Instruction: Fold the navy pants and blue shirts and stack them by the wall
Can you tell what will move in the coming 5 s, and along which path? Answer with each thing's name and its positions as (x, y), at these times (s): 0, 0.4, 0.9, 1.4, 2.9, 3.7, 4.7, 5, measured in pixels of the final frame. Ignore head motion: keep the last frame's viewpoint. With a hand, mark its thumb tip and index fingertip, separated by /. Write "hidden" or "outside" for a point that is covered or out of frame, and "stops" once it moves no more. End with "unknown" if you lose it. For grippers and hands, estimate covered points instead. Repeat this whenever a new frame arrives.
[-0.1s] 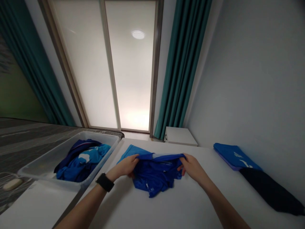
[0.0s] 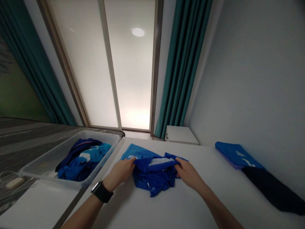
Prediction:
royal blue Yantai Marathon T-shirt: (153, 170) (162, 161) (167, 158) (167, 153) (162, 155) (157, 166) (158, 167) (158, 175)
left hand: (133, 164)/(136, 160) (149, 153)/(153, 149) (151, 148)/(154, 158) unknown
right hand: (176, 164)/(174, 167) (175, 171)/(172, 168) (178, 168)/(174, 164) (181, 156)/(176, 159) (192, 173)/(194, 178) (197, 210)/(192, 210) (172, 184)/(172, 170) (175, 197)/(173, 179)

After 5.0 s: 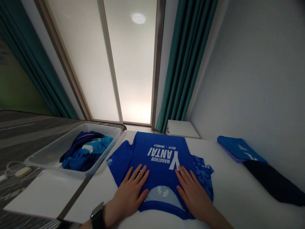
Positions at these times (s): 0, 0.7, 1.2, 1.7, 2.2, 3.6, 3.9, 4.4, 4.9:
left hand: (147, 190)/(151, 171) (153, 177)/(156, 163) (154, 179)/(157, 164) (165, 184)/(168, 168) (194, 182)/(193, 180) (198, 181)/(203, 170) (196, 182)/(201, 169) (198, 175)/(198, 162) (204, 180)/(202, 166)
right hand: (176, 187)/(175, 171) (168, 174)/(168, 161) (169, 175)/(169, 163) (176, 181)/(175, 167) (202, 179)/(196, 179) (216, 181)/(208, 170) (202, 178)/(202, 166) (205, 173)/(204, 162) (203, 171)/(201, 159)

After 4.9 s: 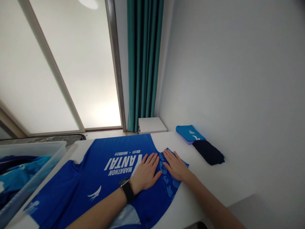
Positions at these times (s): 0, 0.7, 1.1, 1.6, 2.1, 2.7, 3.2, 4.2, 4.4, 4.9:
left hand: (162, 173)/(161, 159) (172, 193)/(168, 170) (169, 184)/(164, 165) unknown
right hand: (163, 163)/(162, 153) (169, 164)/(167, 154) (164, 164)/(162, 154) (165, 160)/(163, 150) (169, 160)/(167, 151) (171, 168)/(170, 156) (162, 163)/(160, 153) (163, 163)/(162, 154) (163, 163)/(162, 154) (143, 174)/(141, 163)

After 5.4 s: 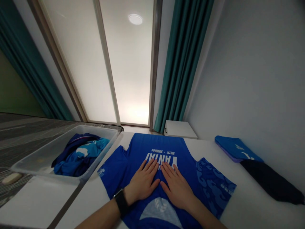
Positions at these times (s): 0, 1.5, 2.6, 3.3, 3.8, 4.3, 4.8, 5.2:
left hand: (160, 181)/(161, 165) (124, 179)/(128, 165) (122, 182)/(127, 167) (123, 176)/(121, 161) (125, 167)/(126, 155) (123, 165)/(123, 153) (123, 186)/(125, 163) (123, 193)/(126, 167)
right hand: (161, 183)/(160, 167) (129, 151)/(124, 150) (121, 155)/(113, 153) (126, 165)/(129, 153) (131, 160)/(132, 151) (130, 168)/(134, 154) (130, 184)/(134, 163) (131, 184)/(134, 164)

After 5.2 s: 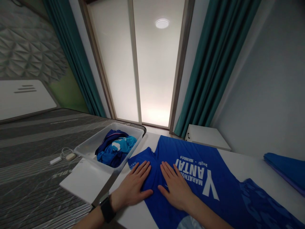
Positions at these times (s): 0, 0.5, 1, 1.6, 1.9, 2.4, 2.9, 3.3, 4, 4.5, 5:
left hand: (150, 192)/(153, 167) (141, 172)/(143, 160) (137, 168)/(138, 156) (136, 169)/(136, 153) (140, 165)/(138, 154) (162, 164)/(159, 166) (156, 154)/(160, 152) (155, 154)/(159, 151) stops
right hand: (158, 185)/(160, 166) (155, 161)/(148, 159) (144, 152)/(140, 152) (149, 155)/(145, 157) (155, 158)/(149, 161) (166, 154)/(162, 151) (168, 156)/(165, 151) (170, 158)/(165, 148) (173, 156)/(168, 147) (168, 202)/(159, 198) (159, 203)/(159, 209)

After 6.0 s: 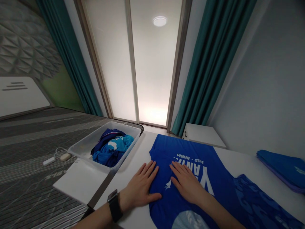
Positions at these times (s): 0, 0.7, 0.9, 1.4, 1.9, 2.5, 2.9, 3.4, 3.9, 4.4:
left hand: (160, 197)/(160, 167) (158, 203)/(158, 167) (156, 187)/(156, 163) (155, 178)/(157, 161) (152, 148)/(152, 149) (153, 149)/(151, 152) (152, 150)/(150, 153) (151, 150)/(150, 151) (150, 149)/(154, 149) (151, 149)/(154, 149)
right hand: (172, 176)/(169, 165) (162, 169)/(159, 157) (162, 164)/(158, 156) (156, 160)/(154, 150) (162, 145)/(159, 144) (158, 145)/(157, 146) (158, 146)/(157, 143) (156, 156)/(154, 151) (151, 176)/(149, 160) (151, 205)/(148, 177)

